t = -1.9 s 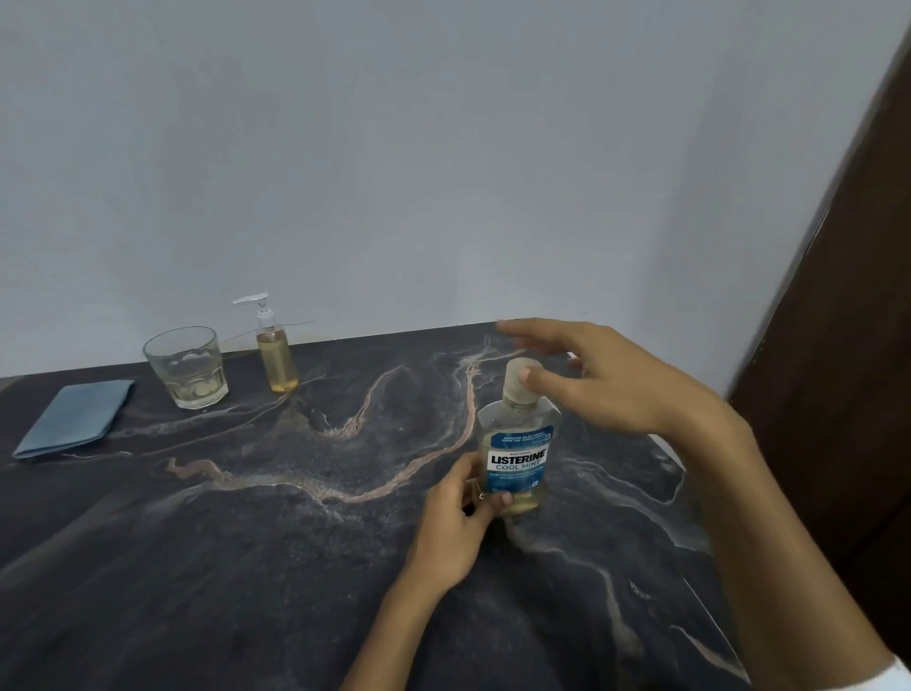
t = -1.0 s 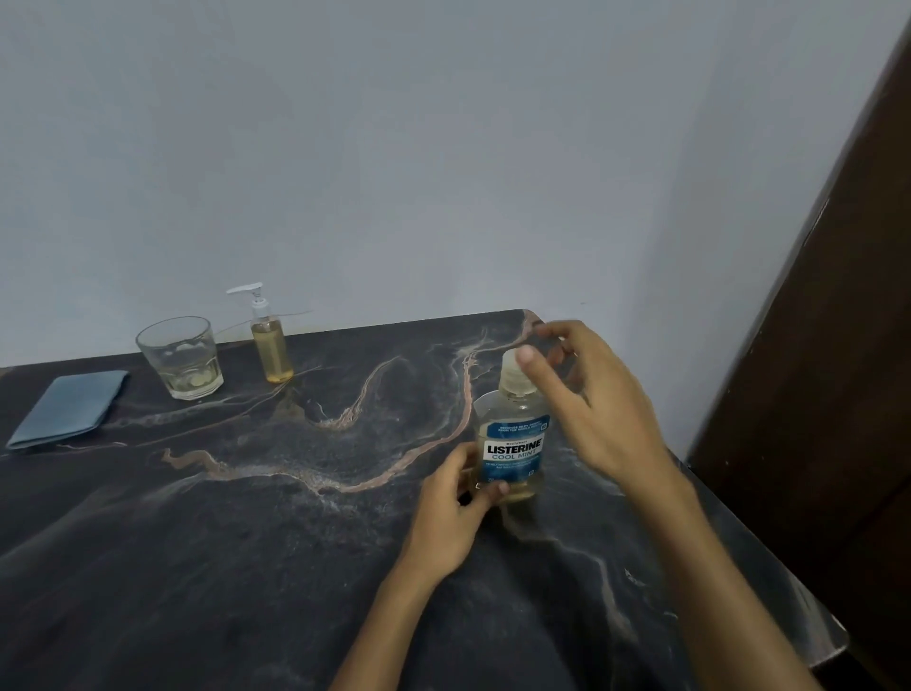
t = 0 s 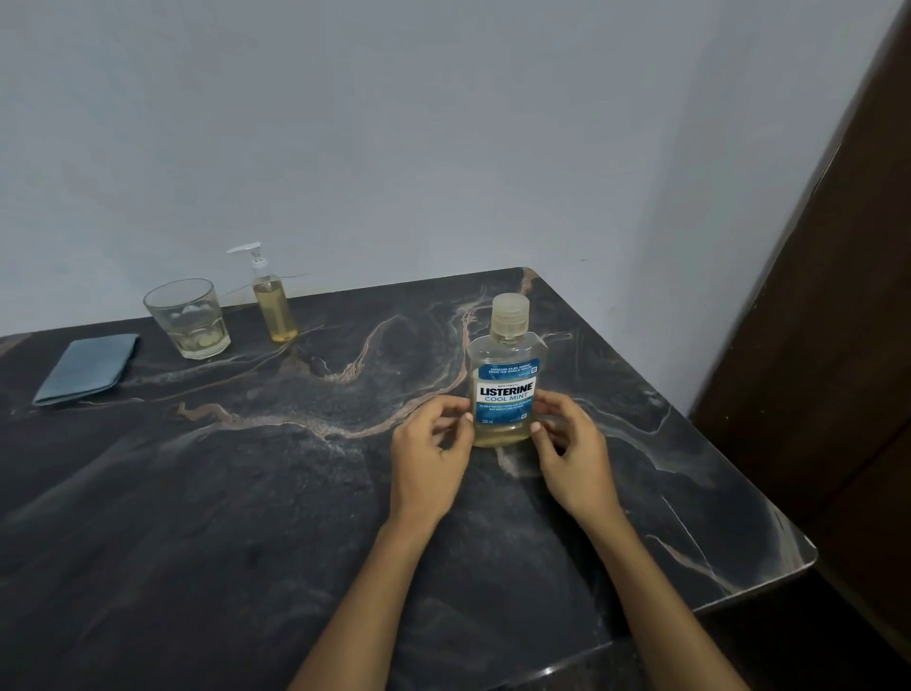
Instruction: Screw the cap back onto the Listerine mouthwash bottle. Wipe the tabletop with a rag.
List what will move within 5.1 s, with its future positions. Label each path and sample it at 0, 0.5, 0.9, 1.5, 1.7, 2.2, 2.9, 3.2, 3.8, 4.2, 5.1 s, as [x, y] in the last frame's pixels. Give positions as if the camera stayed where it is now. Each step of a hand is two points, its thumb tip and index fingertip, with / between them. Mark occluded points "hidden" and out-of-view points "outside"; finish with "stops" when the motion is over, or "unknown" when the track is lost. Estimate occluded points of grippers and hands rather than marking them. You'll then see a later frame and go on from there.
Listerine mouthwash bottle: [505, 382] [505, 380] [505, 381] [505, 381] [498, 379] [382, 258] [363, 273] [360, 280] stops
translucent mouthwash bottle cap: [510, 313] [510, 313] [510, 313] [510, 314] [508, 311] [383, 197] [356, 224] stops
left hand: [466, 418]/[472, 405] [483, 438]/[470, 394] [487, 445]/[476, 403] [486, 440]/[473, 402] [471, 421]/[457, 393] [363, 308]/[355, 271] [353, 326]/[345, 292] [350, 334]/[329, 300] [262, 399]/[245, 365] [93, 457]/[70, 422] outside
right hand: [534, 425]/[528, 393] [536, 432]/[530, 397] [532, 433]/[530, 393] [530, 433]/[534, 395] [523, 430]/[523, 394] [406, 302]/[409, 280] [394, 309]/[391, 288] [405, 311]/[410, 284] [472, 350]/[481, 314] [371, 401]/[385, 347] [89, 441]/[78, 393]

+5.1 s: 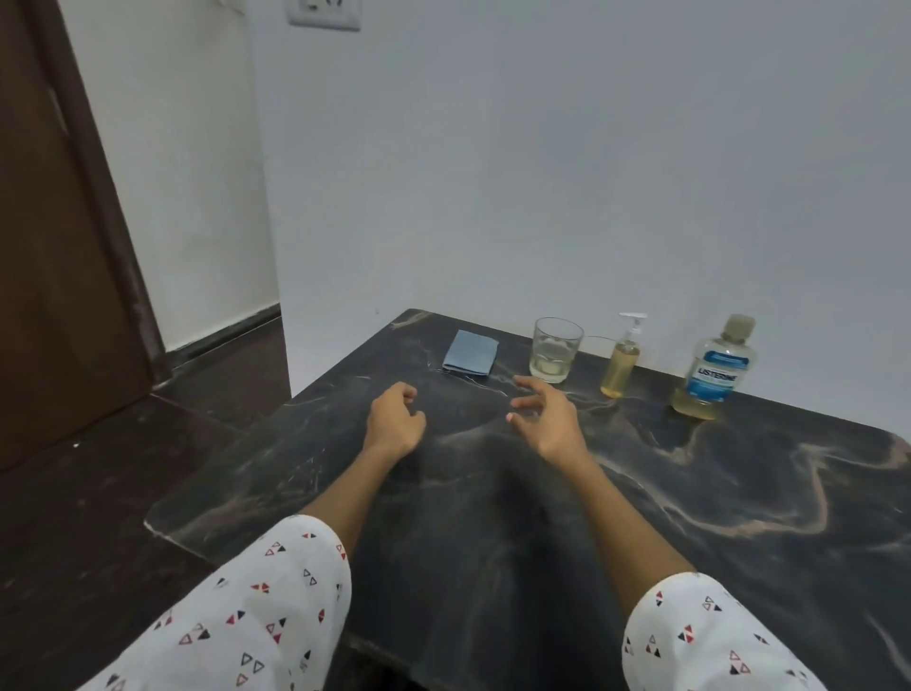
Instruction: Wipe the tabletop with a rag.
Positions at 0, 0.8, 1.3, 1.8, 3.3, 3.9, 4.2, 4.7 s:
folded blue rag: [471, 353] [473, 350] [463, 364] [440, 389] [266, 515] [228, 515] [307, 436] [326, 520]
left hand: [416, 413]/[410, 393] [453, 352]/[448, 336] [449, 373]/[433, 353] [405, 408]/[402, 368] [153, 485]/[154, 457] [104, 513]/[94, 480] [108, 508]/[85, 486] [135, 505]/[109, 487]
right hand: [512, 419]/[514, 381] [473, 355]/[478, 345] [471, 369]/[481, 344] [423, 384]/[421, 384] [230, 563]/[241, 511] [213, 554]/[197, 506] [286, 451]/[296, 419] [326, 539]/[318, 487]

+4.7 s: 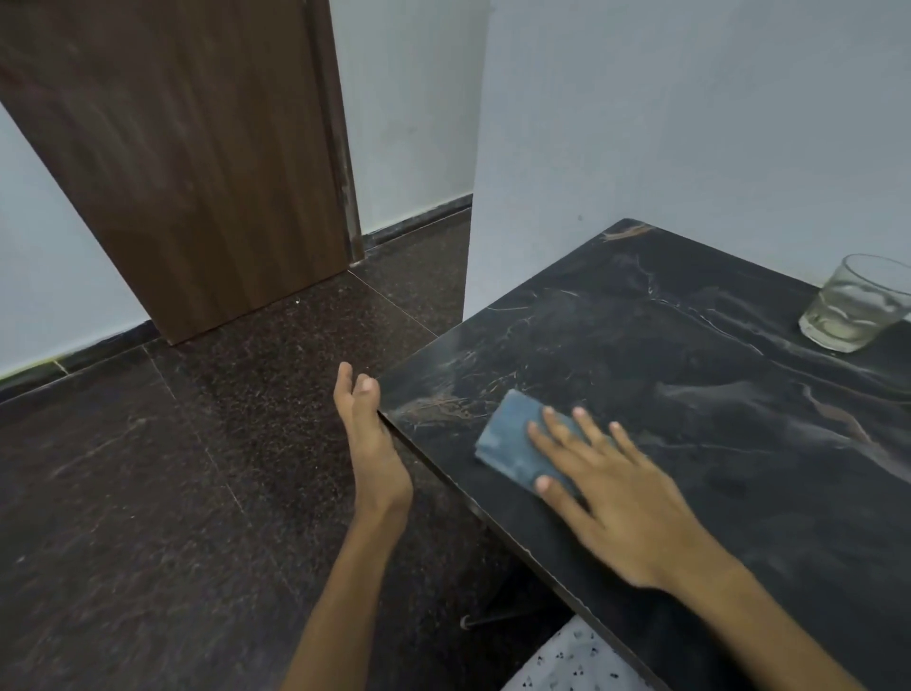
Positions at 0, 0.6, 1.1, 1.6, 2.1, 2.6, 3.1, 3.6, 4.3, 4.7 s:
folded blue rag: [538, 449] [499, 460] [483, 352] [640, 390] [662, 526] [595, 517] [697, 404] [766, 538] outside [790, 564]
left hand: [367, 381]/[344, 355] [404, 385]/[361, 355] [412, 396]/[371, 358] [483, 445]/[417, 395] [510, 471]/[463, 422] [532, 482]/[485, 429] [562, 493]/[513, 441] [549, 499]/[506, 450] [703, 582]/[617, 498] [790, 671]/[697, 537]
right hand: [543, 472]/[530, 409] [485, 477]/[487, 413] [465, 361]/[465, 327] [633, 408]/[628, 365] [656, 567]/[632, 489] [582, 552]/[556, 479] [675, 408]/[674, 370] [753, 568]/[741, 487] outside/[869, 631] [769, 584]/[746, 507]

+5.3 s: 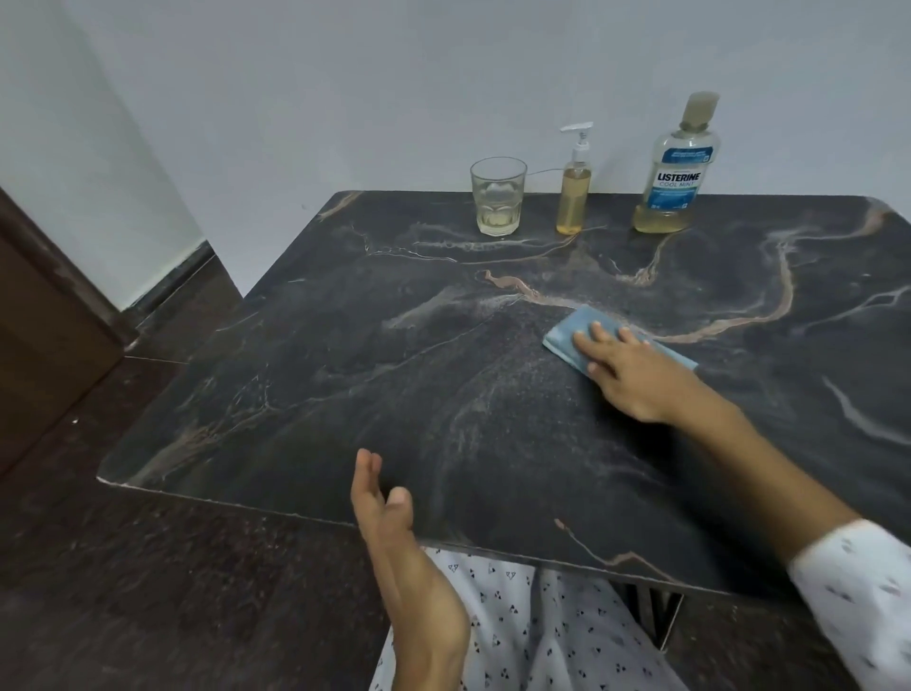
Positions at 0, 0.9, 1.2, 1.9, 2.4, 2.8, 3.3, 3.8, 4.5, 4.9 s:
folded blue rag: [605, 349] [734, 359] [832, 517] [870, 510] outside outside [826, 324] outside [758, 430] [662, 299]
left hand: [411, 460]/[362, 437] [515, 471]/[498, 416] [563, 475]/[558, 418] [761, 405]/[678, 407] outside/[763, 414] [847, 479]/[810, 407] [834, 464]/[740, 369] [704, 430]/[654, 367] [627, 406]/[572, 356] [560, 415]/[506, 368]
right hand: [589, 358]/[574, 323] [697, 364]/[683, 330] [808, 555]/[768, 479] [833, 534]/[819, 462] [900, 416]/[883, 373] outside [790, 330]/[783, 302] outside [755, 458]/[737, 391] [630, 305]/[649, 279]

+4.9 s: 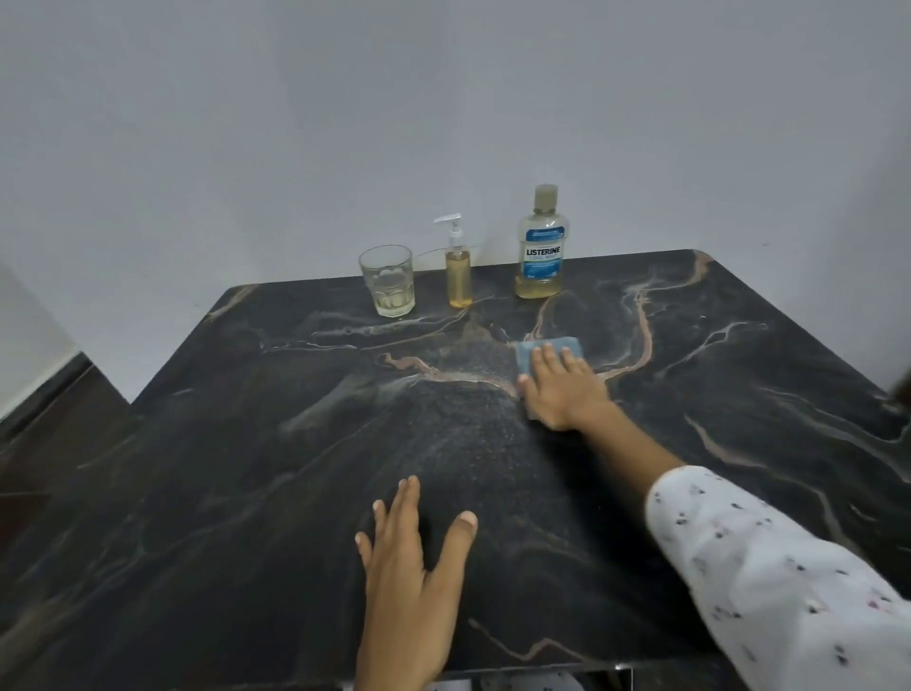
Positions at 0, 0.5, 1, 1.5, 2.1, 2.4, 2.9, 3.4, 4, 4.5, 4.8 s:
folded blue rag: [549, 362] [549, 479] [290, 451] [383, 409] [317, 447] [259, 364] [272, 390] [190, 424] [236, 315] [292, 302] [219, 331]
left hand: [457, 506]/[405, 461] [348, 526]/[289, 479] [257, 551]/[187, 510] [185, 544]/[108, 509] [135, 514]/[63, 488] [141, 480]/[75, 461] [126, 455]/[76, 443] [137, 431]/[90, 415] [238, 380]/[196, 352] [235, 374]/[198, 345] [204, 372]/[163, 344]
right hand: [522, 372]/[536, 344] [543, 500]/[536, 434] [268, 472]/[275, 424] [363, 419]/[371, 379] [296, 458]/[314, 440] [233, 375]/[242, 348] [259, 402]/[249, 370] [192, 446]/[164, 423] [228, 325]/[221, 311] [272, 309]/[274, 293] [200, 337]/[192, 327]

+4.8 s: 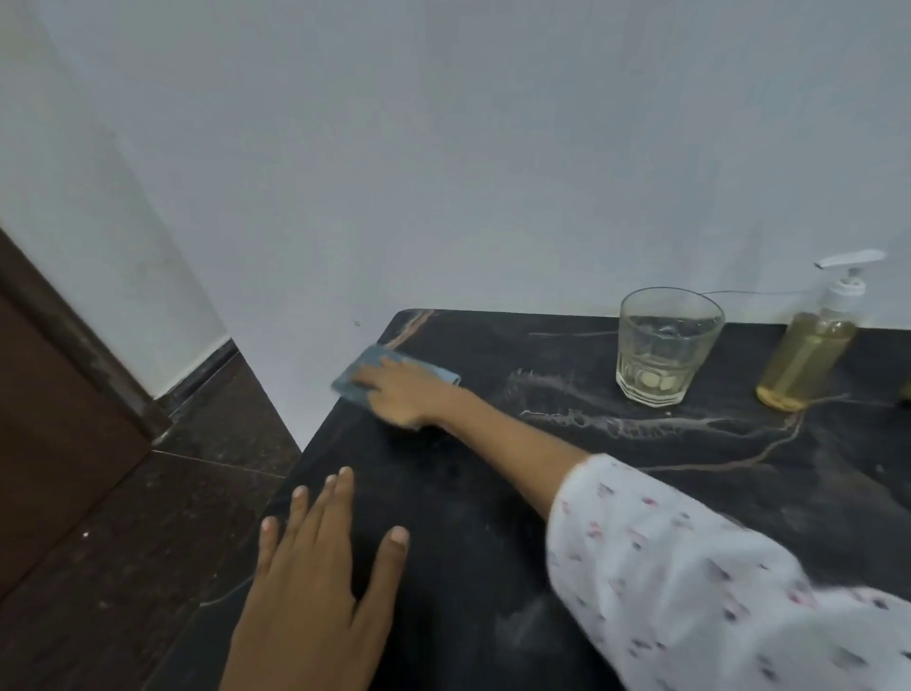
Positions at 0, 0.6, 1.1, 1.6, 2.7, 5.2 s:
folded blue rag: [387, 380] [468, 331] [559, 361] [594, 584] [634, 373] hidden
clear drinking glass: [665, 346] [665, 346] [665, 346] [665, 346] [566, 251] [644, 337]
left hand: [387, 506]/[330, 435] [439, 552]/[365, 440] [474, 542]/[380, 435] [633, 426]/[542, 340] [617, 257]/[545, 221] [693, 343]/[629, 314]
right hand: [365, 390]/[355, 369] [442, 343]/[458, 312] [521, 372]/[553, 337] [605, 630]/[573, 592] [592, 374]/[629, 343] unknown

